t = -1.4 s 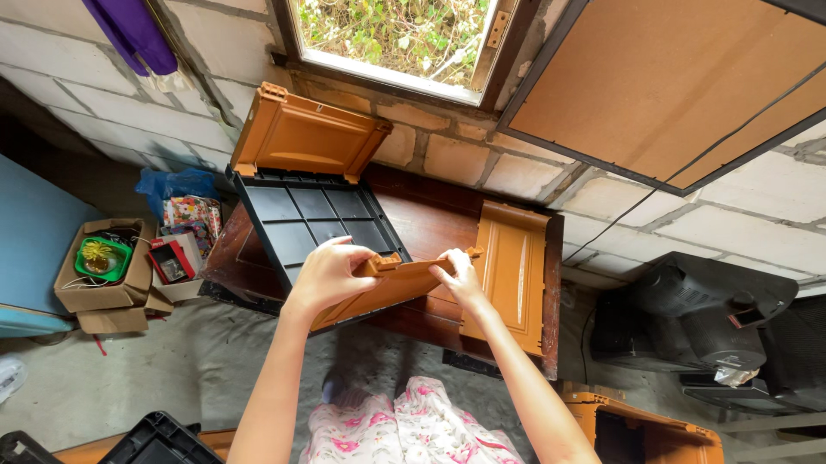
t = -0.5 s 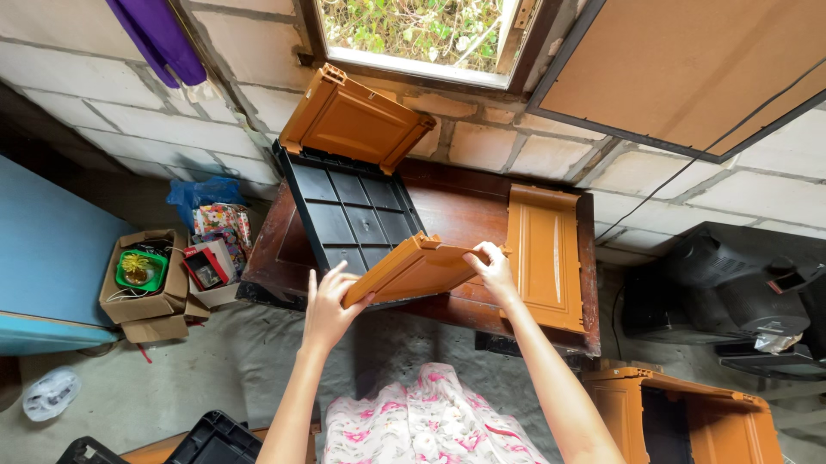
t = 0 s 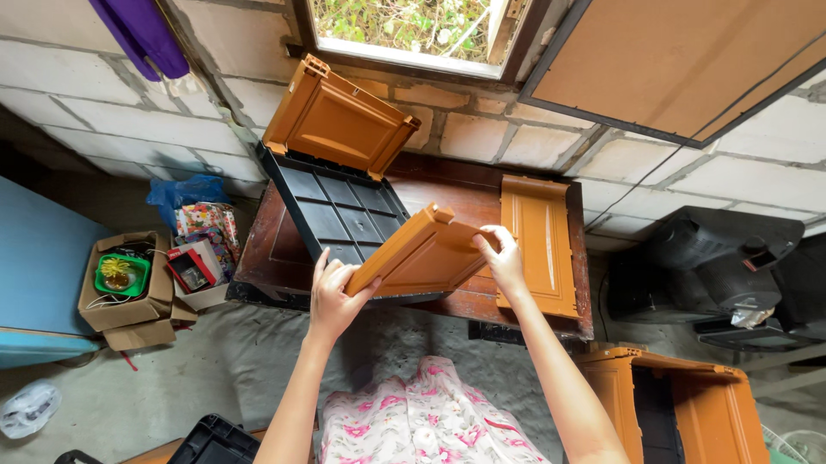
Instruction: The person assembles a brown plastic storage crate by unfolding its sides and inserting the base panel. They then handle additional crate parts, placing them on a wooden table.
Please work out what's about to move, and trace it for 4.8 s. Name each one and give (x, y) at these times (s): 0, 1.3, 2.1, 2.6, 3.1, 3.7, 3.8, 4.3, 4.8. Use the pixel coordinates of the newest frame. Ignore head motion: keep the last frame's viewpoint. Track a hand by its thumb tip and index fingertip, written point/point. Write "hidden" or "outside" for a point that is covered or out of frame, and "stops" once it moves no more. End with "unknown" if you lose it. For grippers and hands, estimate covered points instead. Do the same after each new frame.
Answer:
black crate base with attached brown side panel: (337, 188) (381, 149) (379, 149) (376, 144) (361, 137) (349, 124) (347, 119) (341, 111) (353, 108)
brown plastic crate side panel: (423, 258) (441, 265) (435, 263) (430, 265) (416, 261) (394, 242) (393, 239) (387, 236) (397, 236)
left hand: (378, 280)/(364, 276) (433, 259)/(428, 244) (394, 231)/(391, 197) (392, 233)/(404, 218) (380, 243)/(381, 241) (350, 211)/(358, 209) (349, 208)/(356, 206) (344, 205)/(351, 206) (345, 201)/(354, 204)
right hand: (476, 238)/(479, 234) (475, 245)/(470, 234) (419, 263)/(434, 238) (402, 272)/(424, 248) (390, 270)/(410, 248) (369, 243)/(392, 222) (367, 240)/(392, 221) stops

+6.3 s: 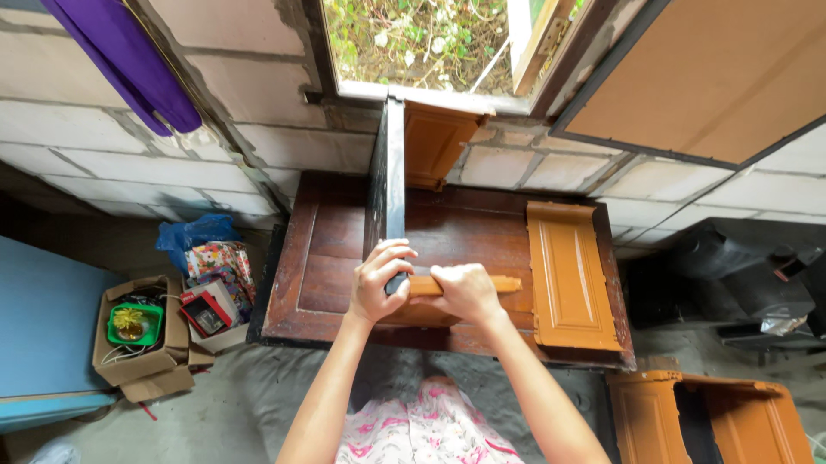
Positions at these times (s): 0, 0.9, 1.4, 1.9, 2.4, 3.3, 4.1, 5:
left hand: (404, 278)/(406, 273) (400, 279)/(409, 275) (399, 276)/(409, 273) (397, 278)/(409, 273) (395, 277)/(407, 271) (394, 274)/(407, 270) (397, 280)/(415, 252) (405, 258)/(404, 218)

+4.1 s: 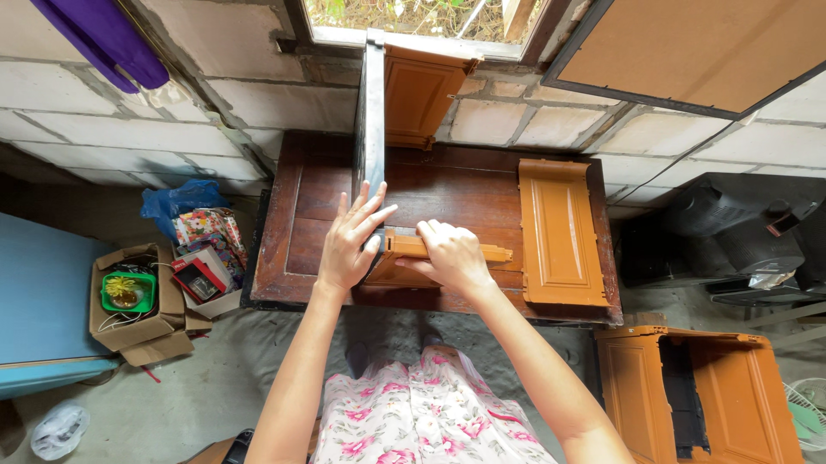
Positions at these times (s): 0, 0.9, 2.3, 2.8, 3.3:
brown plastic crate side panel: (431, 259) (433, 265) (432, 261) (437, 269) (442, 271)
left hand: (376, 237)/(394, 207) (386, 215)/(384, 174) (378, 212)/(387, 186) (382, 209)/(390, 186) (379, 220)/(398, 204)
right hand: (398, 263)/(421, 232) (401, 267)/(422, 230) (415, 269)/(426, 236) (415, 283)/(427, 256) (422, 280)/(425, 244)

